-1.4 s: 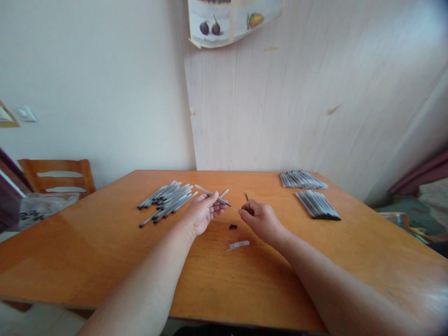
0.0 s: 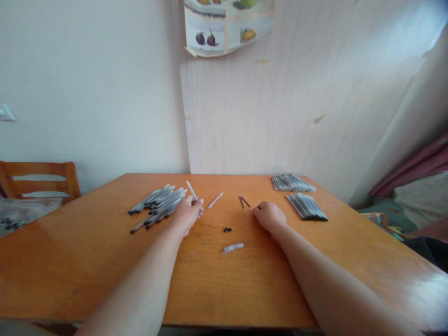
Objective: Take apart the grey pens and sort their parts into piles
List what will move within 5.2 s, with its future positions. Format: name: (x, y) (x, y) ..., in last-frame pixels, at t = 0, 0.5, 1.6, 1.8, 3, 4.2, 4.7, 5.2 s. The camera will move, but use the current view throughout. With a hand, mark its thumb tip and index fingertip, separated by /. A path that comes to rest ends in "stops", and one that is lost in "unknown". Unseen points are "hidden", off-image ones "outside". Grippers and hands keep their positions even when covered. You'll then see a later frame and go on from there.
translucent grey pen barrel: (193, 194) (197, 194) (207, 201) stops
left hand: (204, 200)/(202, 205) (202, 206)/(198, 204) (199, 209)/(201, 205) (200, 210)/(201, 202) (180, 203)/(182, 199) (165, 208)/(166, 207) (172, 209)/(173, 210) (176, 210)/(174, 210)

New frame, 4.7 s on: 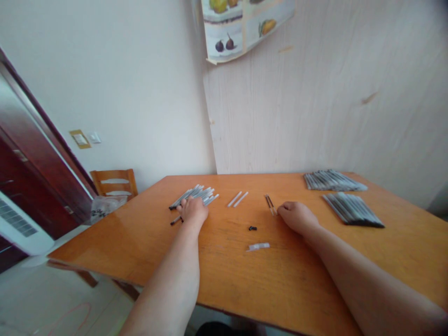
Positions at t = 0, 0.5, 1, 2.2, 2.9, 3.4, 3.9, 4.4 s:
translucent grey pen barrel: hidden (210, 200) (212, 200) (255, 206) (256, 206) (257, 208) stops
left hand: (202, 205)/(203, 206) (205, 206)/(204, 206) (204, 206)/(204, 208) (253, 211)/(254, 208) (256, 209)/(255, 213) (256, 211)/(255, 217) stops
right hand: (281, 210)/(282, 218) (281, 210)/(283, 217) (281, 209)/(283, 217) (268, 200)/(269, 204) (271, 199)/(269, 203) (270, 201)/(267, 206) stops

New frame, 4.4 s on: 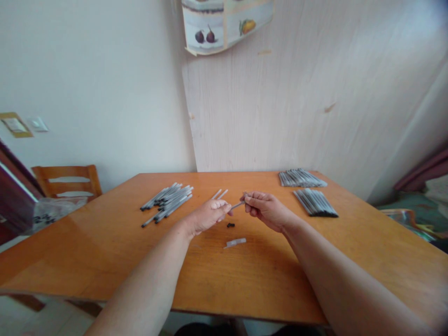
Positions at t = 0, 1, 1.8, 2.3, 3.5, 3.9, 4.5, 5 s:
translucent grey pen barrel: (233, 207) (233, 207) (216, 199) (215, 200) (217, 193) (221, 194) stops
clear pen cap: (246, 202) (246, 202) (243, 217) (243, 234) stops
small black pen tip: hidden hidden hidden hidden (226, 209) (232, 210) (236, 208) (236, 208)
left hand: (232, 206)/(233, 216) (233, 204)/(234, 217) (220, 195)/(222, 204) (217, 196)/(220, 204) (221, 195)/(223, 195) (225, 196)/(227, 196) (227, 197)/(226, 198) (227, 198)/(228, 195)
right hand: (246, 199)/(243, 203) (246, 201)/(242, 204) (246, 216)/(247, 217) (248, 233)/(251, 233) (233, 213)/(237, 223) (232, 211)/(234, 219) (235, 209)/(238, 215) (236, 211)/(237, 215)

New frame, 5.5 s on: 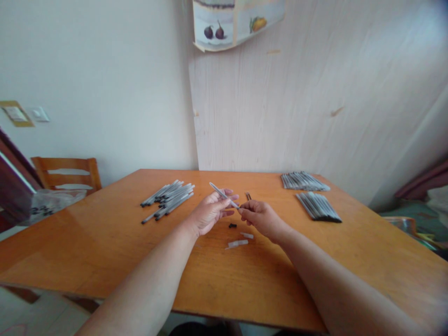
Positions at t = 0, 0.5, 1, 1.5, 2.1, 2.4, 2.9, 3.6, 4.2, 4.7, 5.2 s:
translucent grey pen barrel: (224, 195) (223, 196) (222, 197) (221, 197) (221, 198) (221, 198) (218, 197) (215, 197) (215, 197) (219, 198) (210, 194)
small black pen tip: (239, 208) (239, 210) (239, 209) (238, 209) (236, 212) (235, 212) (239, 211) (238, 219) stops
left hand: (231, 200)/(231, 196) (232, 200)/(232, 197) (231, 200)/(232, 199) (231, 200)/(231, 202) (231, 200)/(229, 204) (232, 199)/(229, 203) (230, 198)/(229, 201) (223, 195)/(225, 199) (224, 196)/(225, 199) (228, 198)/(228, 202) (220, 193)/(220, 198)
right hand: (240, 212)/(240, 215) (240, 212)/(240, 215) (240, 212)/(241, 215) (239, 212)/(240, 215) (239, 214)/(239, 216) (239, 215)/(239, 216) (240, 214)/(240, 215) (241, 222)/(238, 222) (242, 224)/(239, 226) (240, 211)/(239, 213) (244, 212)/(244, 216)

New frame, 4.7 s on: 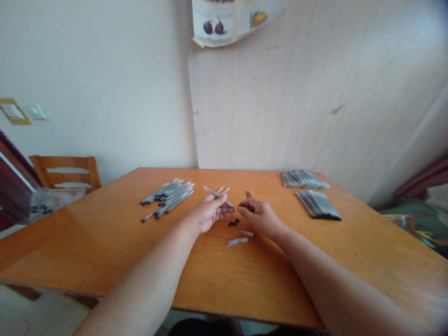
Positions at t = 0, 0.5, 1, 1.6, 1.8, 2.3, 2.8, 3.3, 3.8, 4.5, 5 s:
translucent grey pen barrel: (218, 196) (210, 192) (195, 191) (198, 191) (199, 190) (199, 188) (202, 188) (205, 193) (208, 193) (212, 194) (212, 194)
black ink refill: (233, 205) (230, 202) (246, 192) (256, 198) stops
left hand: (228, 196)/(228, 200) (220, 192)/(220, 196) (202, 186)/(202, 192) (209, 191)/(206, 195) (210, 192)/(206, 195) (211, 194)/(207, 197) (204, 197)/(202, 197) (201, 200)/(201, 203) (202, 200)/(202, 198) stops
right hand: (240, 209)/(239, 212) (244, 210)/(244, 214) (258, 202)/(259, 207) (265, 207)/(266, 210) (264, 208)/(265, 211) (263, 207)/(263, 213) (262, 206)/(262, 212) (262, 207)/(261, 212) (262, 206)/(261, 211) (261, 208)/(255, 206) (262, 207)/(255, 202)

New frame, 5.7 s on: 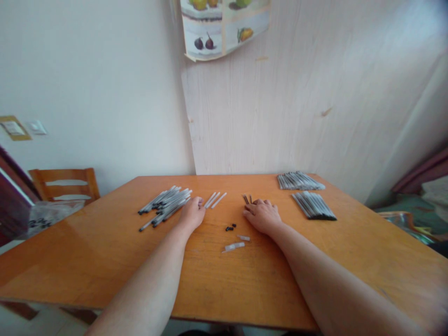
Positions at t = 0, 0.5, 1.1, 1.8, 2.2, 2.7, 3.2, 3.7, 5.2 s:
grey capped pen: hidden hidden hidden hidden hidden (183, 204) (186, 204) (211, 202) (233, 208)
left hand: (201, 207)/(203, 203) (201, 207)/(202, 203) (193, 204)/(195, 201) (171, 209)/(173, 206) (172, 209)/(172, 207) (173, 210)/(173, 208) (179, 206)/(177, 204) (209, 203)/(209, 201) (229, 211)/(230, 212)
right hand: (244, 211)/(246, 209) (250, 206)/(252, 206) (258, 200)/(257, 207) (257, 202)/(257, 209) (257, 202)/(256, 208) (257, 203)/(257, 210) (257, 203)/(256, 210) (250, 199)/(249, 207) (242, 202)/(244, 214)

